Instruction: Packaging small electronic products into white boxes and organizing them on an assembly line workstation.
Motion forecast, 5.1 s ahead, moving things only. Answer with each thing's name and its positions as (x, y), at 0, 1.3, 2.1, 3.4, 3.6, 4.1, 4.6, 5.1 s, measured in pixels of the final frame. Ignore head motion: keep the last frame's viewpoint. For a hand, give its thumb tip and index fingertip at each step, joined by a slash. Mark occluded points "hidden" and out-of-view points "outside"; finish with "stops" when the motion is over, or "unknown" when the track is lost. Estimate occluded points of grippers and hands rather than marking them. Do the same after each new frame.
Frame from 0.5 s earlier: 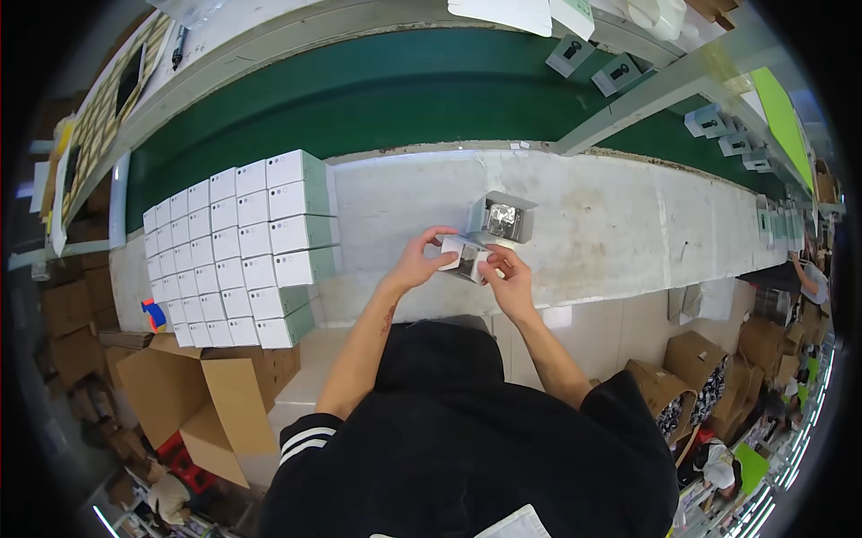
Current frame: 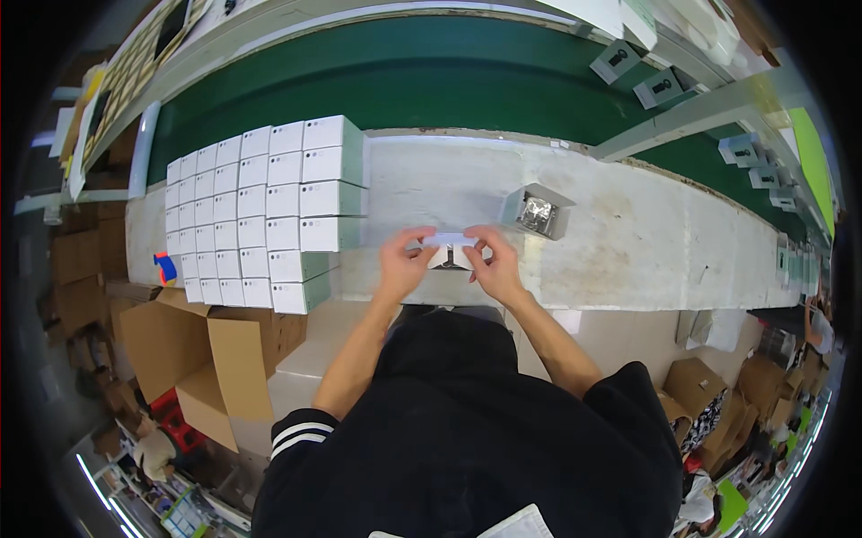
small white product box: (448, 252) (449, 252) (478, 251) (478, 251) (478, 251) (478, 251) (478, 251) (444, 266)
small white product box: (537, 213) (537, 213) (532, 216) (532, 220) (532, 219) (528, 223) (524, 217) (511, 214)
left hand: (430, 248)/(432, 231) (442, 276)/(446, 253) (514, 200)/(517, 185) (514, 238)/(528, 204) (516, 236)/(528, 202) (510, 240)/(527, 206) (507, 255)/(526, 202) (435, 284)/(448, 243)
right hand: (464, 253)/(462, 239) (474, 276)/(455, 258) (549, 223)/(552, 202) (528, 243)/(536, 206) (529, 239)/(536, 205) (530, 246)/(536, 208) (522, 240)/(534, 199) (519, 233)/(515, 194)

